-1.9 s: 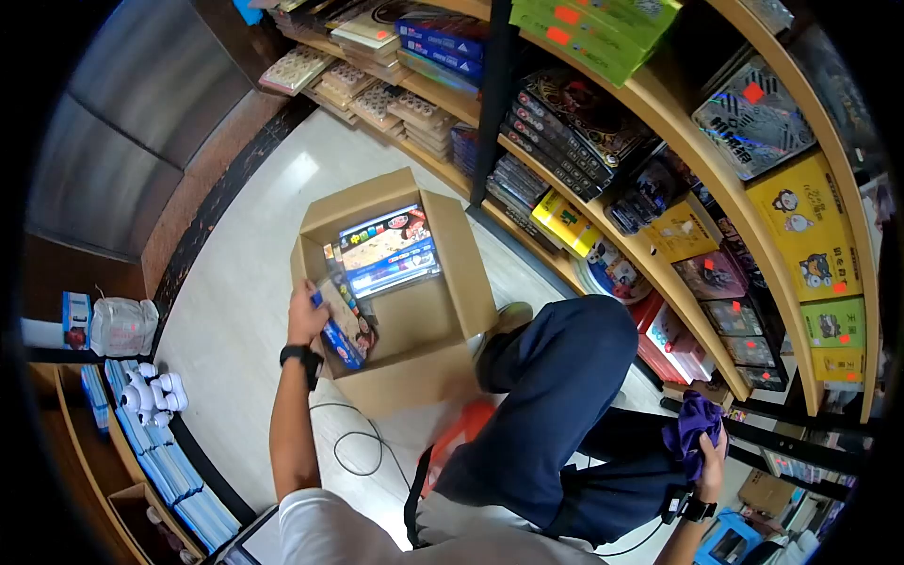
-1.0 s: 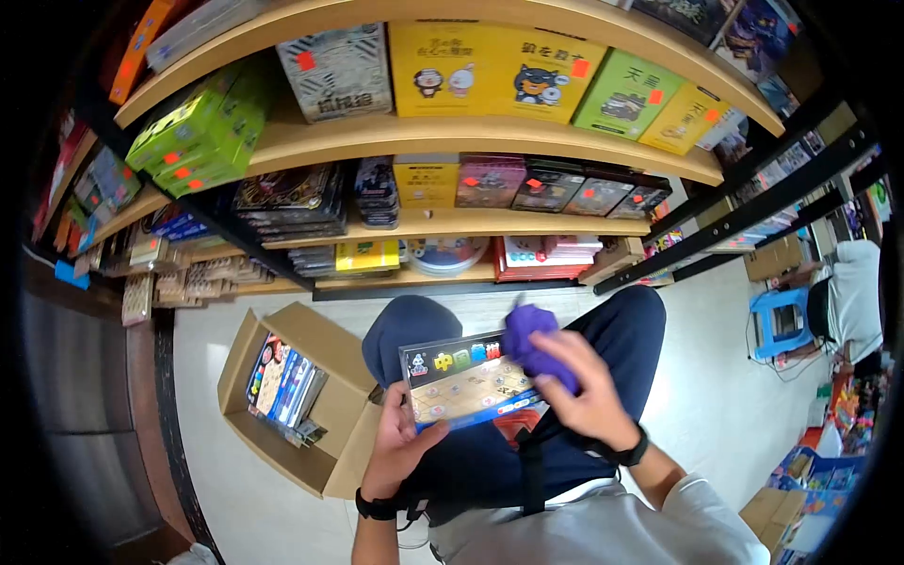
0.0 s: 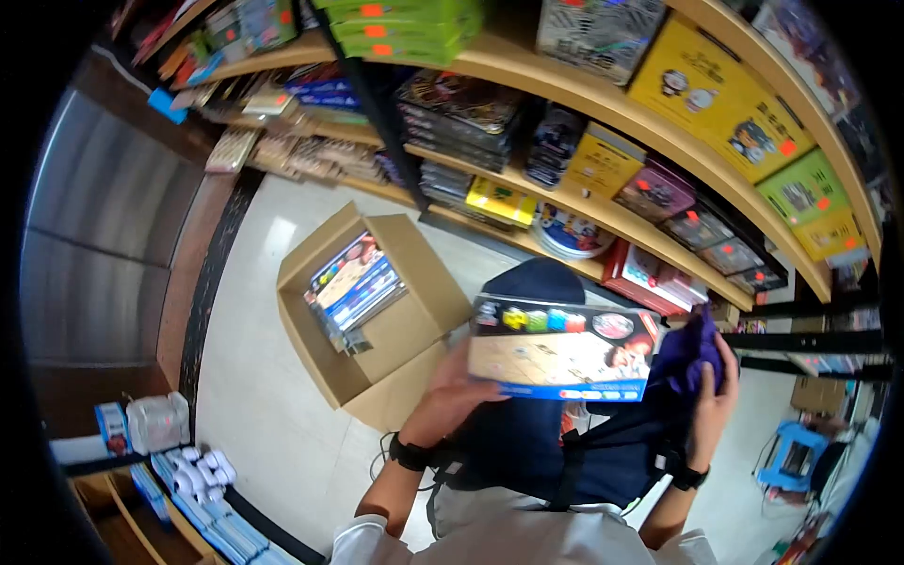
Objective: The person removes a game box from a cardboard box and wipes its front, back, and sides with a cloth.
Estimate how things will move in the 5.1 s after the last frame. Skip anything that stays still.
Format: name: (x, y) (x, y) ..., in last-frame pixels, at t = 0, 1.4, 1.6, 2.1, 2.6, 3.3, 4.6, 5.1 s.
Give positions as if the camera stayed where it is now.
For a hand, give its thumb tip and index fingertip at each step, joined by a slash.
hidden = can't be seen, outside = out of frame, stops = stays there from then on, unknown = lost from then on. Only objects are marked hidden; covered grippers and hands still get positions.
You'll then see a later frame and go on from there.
Chinese chess game box: (562, 350) (393, 344) (404, 339) stops
purple cloth: (688, 359) (696, 378) (697, 378) (698, 379) (696, 380) (701, 381) (700, 295) (745, 278)
blue and white game box with warrior art: hidden hidden hidden hidden (359, 298) (359, 312) (602, 305) (600, 323)
left hand: (496, 388)/(496, 339) (381, 355)/(380, 364) (381, 343)/(379, 353) (339, 305)/(345, 307) (324, 299)/(337, 306) (312, 356)/(325, 348) (571, 337)/(563, 294) (565, 319)/(564, 286)
right hand: (707, 362)/(716, 337) (730, 382)/(729, 348) (731, 383)/(731, 349) (734, 386)/(730, 354) (732, 383)/(729, 351) (736, 385)/(730, 355) (722, 295)/(712, 266) (758, 319)/(770, 247)

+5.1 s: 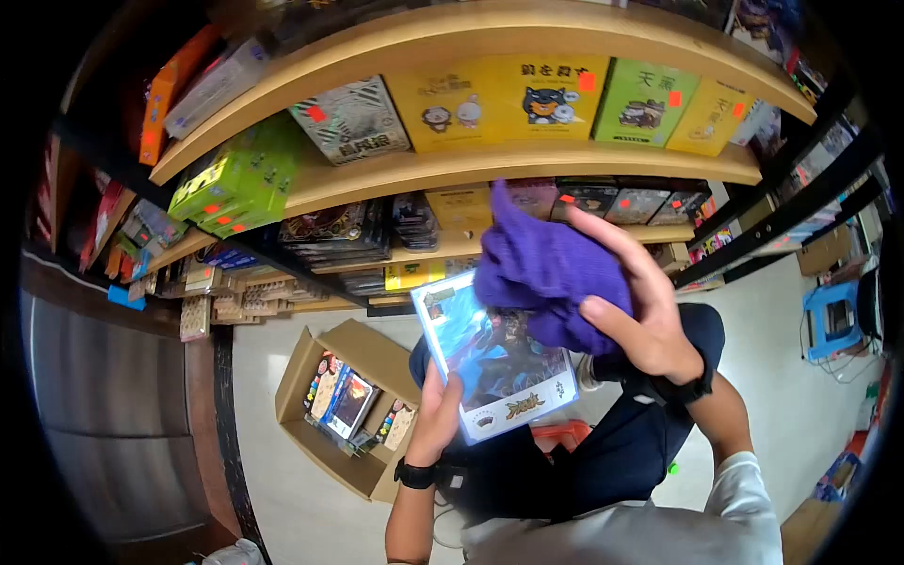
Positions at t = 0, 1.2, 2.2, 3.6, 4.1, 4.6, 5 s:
purple cloth: (548, 277) (497, 412) (498, 405) (459, 334) (476, 357) (501, 286) (494, 341)
blue and white game box with warrior art: (494, 357) (472, 345) (475, 348) (471, 350) (461, 341) (465, 353) (463, 343)
left hand: (451, 372)/(452, 341) (434, 382)/(431, 352) (443, 385)/(434, 351) (447, 385)/(432, 354) (423, 386)/(426, 357) (418, 378)/(424, 353) (416, 375)/(424, 352)
right hand: (587, 307)/(574, 221) (526, 427)/(487, 428) (530, 437)/(507, 436) (493, 361)/(469, 327) (489, 402)/(461, 368) (529, 314)/(510, 281) (509, 384)/(480, 359)

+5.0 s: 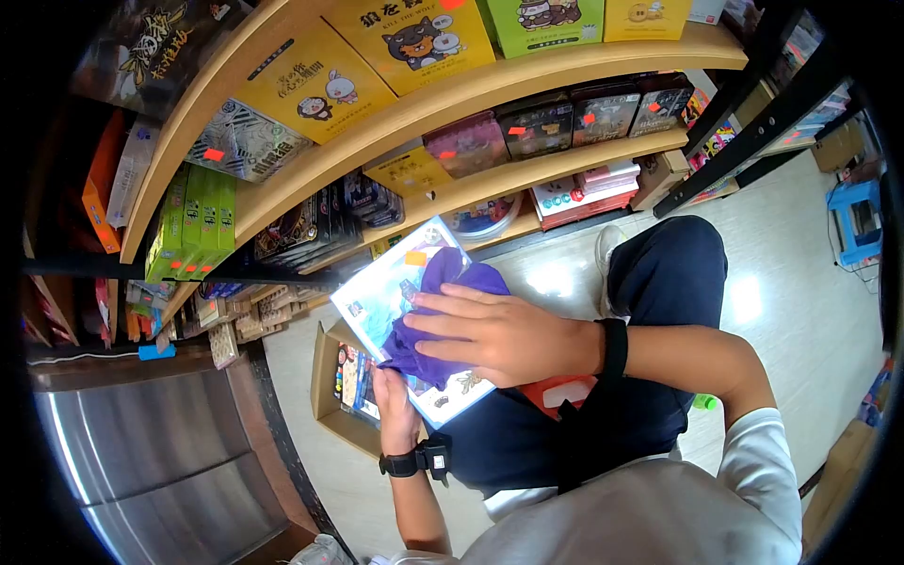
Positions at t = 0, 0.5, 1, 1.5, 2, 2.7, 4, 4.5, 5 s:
purple cloth: (442, 318) (436, 285) (446, 321) (443, 299) (447, 355) (489, 275) (486, 263) (440, 293) (430, 388)
blue and white game box with warrior art: (428, 319) (434, 322) (429, 320) (431, 323) (426, 316) (426, 334) (430, 345) (428, 350) (422, 337)
left hand: (381, 365)/(394, 336) (388, 364)/(396, 335) (389, 367)/(398, 331) (390, 367)/(399, 336) (387, 367)/(398, 338) (369, 367)/(394, 339) (388, 366)/(383, 343) (358, 367)/(373, 345) (355, 370)/(373, 346)
right hand: (471, 361)/(427, 343) (474, 318)/(436, 283) (482, 374)/(433, 356) (479, 342)/(437, 322) (479, 389)/(442, 383) (483, 258)/(457, 249) (483, 262)/(452, 240) (478, 340)/(436, 315) (481, 434)/(454, 431)

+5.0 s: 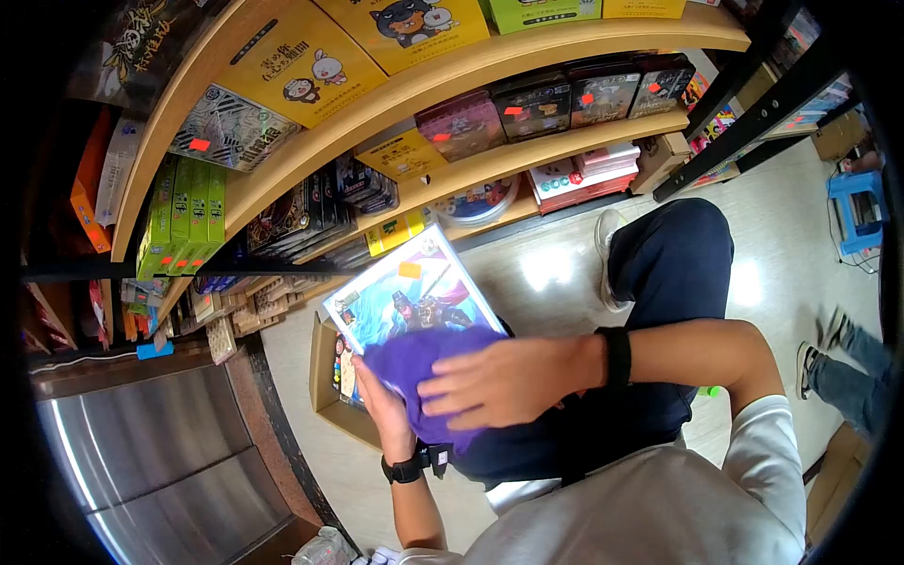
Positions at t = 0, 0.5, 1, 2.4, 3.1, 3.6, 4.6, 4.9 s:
purple cloth: (428, 379) (430, 318) (432, 376) (427, 344) (415, 386) (416, 387) (399, 315) (408, 380)
blue and white game box with warrior art: (418, 325) (420, 328) (415, 328) (413, 314) (414, 321) (414, 324) (442, 342) (421, 319)
left hand: (350, 361)/(369, 336) (351, 362)/(372, 335) (356, 363)/(366, 337) (374, 364)/(377, 346) (369, 363)/(376, 345) (383, 367)/(375, 346) (383, 358)/(366, 333) (367, 367)/(374, 341)
right hand: (482, 425)/(453, 422) (474, 399)/(430, 375) (493, 424)/(461, 424) (471, 418)/(432, 408) (466, 412)/(417, 396) (480, 396)/(435, 393) (462, 309)/(428, 288) (456, 397)/(420, 377)

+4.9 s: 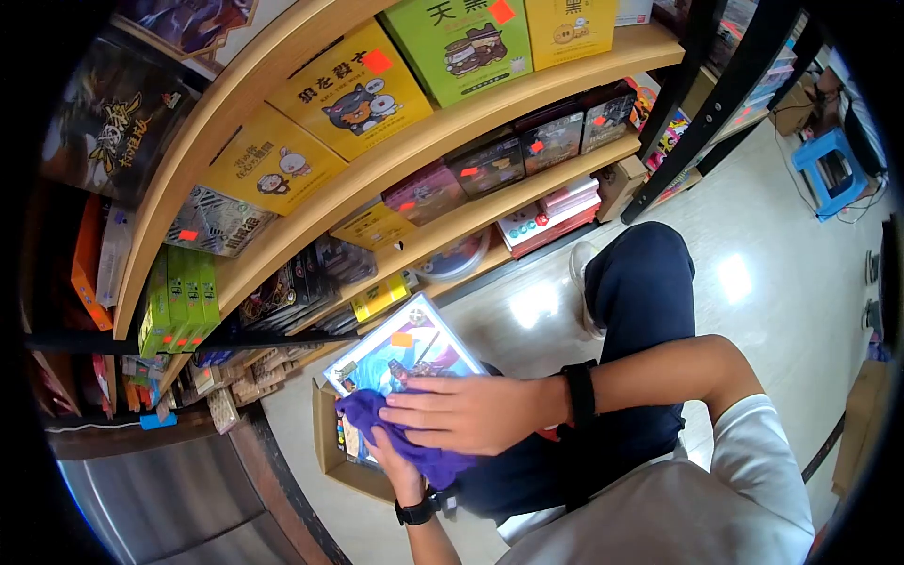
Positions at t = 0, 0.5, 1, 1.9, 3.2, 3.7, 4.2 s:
purple cloth: (403, 435) (393, 373) (400, 346) (465, 265) (511, 246) (535, 269) (490, 253)
blue and white game box with warrior art: (410, 379) (432, 393) (441, 368) (496, 295) (547, 261) (557, 248) (547, 296)
left hand: (366, 428)/(370, 403) (373, 414)/(366, 392) (360, 374)/(381, 353) (451, 293)/(426, 271) (511, 286)/(514, 233) (548, 321)/(559, 261) (500, 295)/(494, 237)
right hand: (448, 446)/(413, 432) (436, 386)/(400, 350) (441, 363)/(416, 317) (530, 268)/(496, 224) (583, 243)/(544, 242) (584, 215)/(532, 225) (561, 267)/(528, 291)

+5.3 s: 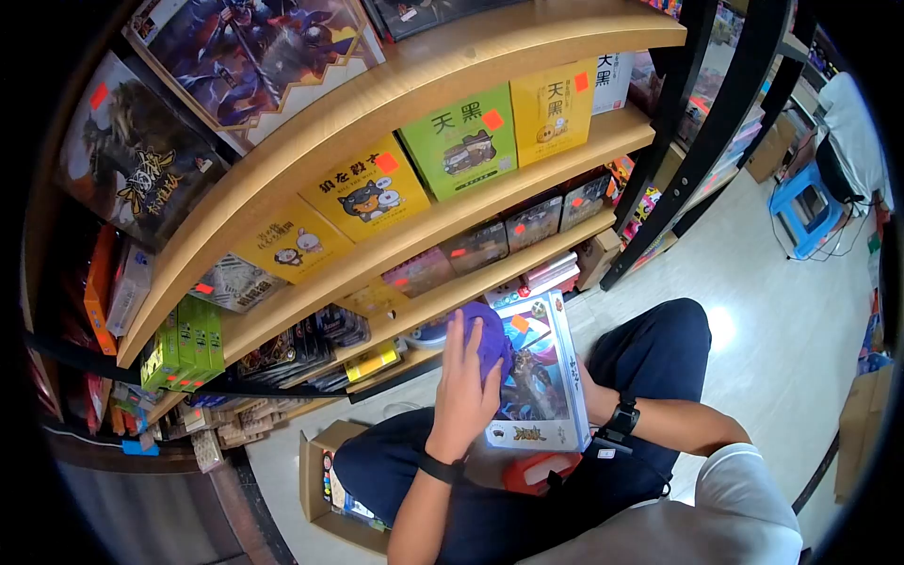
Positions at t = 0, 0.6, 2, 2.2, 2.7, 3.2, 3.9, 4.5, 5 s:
purple cloth: (482, 339) (510, 361) (433, 353) (439, 356) (442, 344) (443, 345) (448, 348) (463, 351) (474, 361)
blue and white game box with warrior art: (534, 373) (532, 365) (511, 347) (516, 357) (510, 363) (517, 372) (511, 378) (522, 370) (532, 354)
left hand: (493, 365)/(478, 323) (563, 421)/(527, 339) (469, 371)/(451, 340) (468, 371)/(452, 344) (464, 354)/(433, 325) (477, 353)/(453, 327) (491, 360)/(459, 327) (508, 375)/(473, 328) (506, 398)/(473, 335)
right hand: (542, 350)/(507, 357) (542, 326)/(509, 336) (581, 283)/(525, 306) (575, 293)/(514, 314) (575, 301)/(509, 329) (556, 331)/(511, 356) (547, 339)/(501, 361) (551, 333)/(508, 349) (567, 319)/(516, 330)

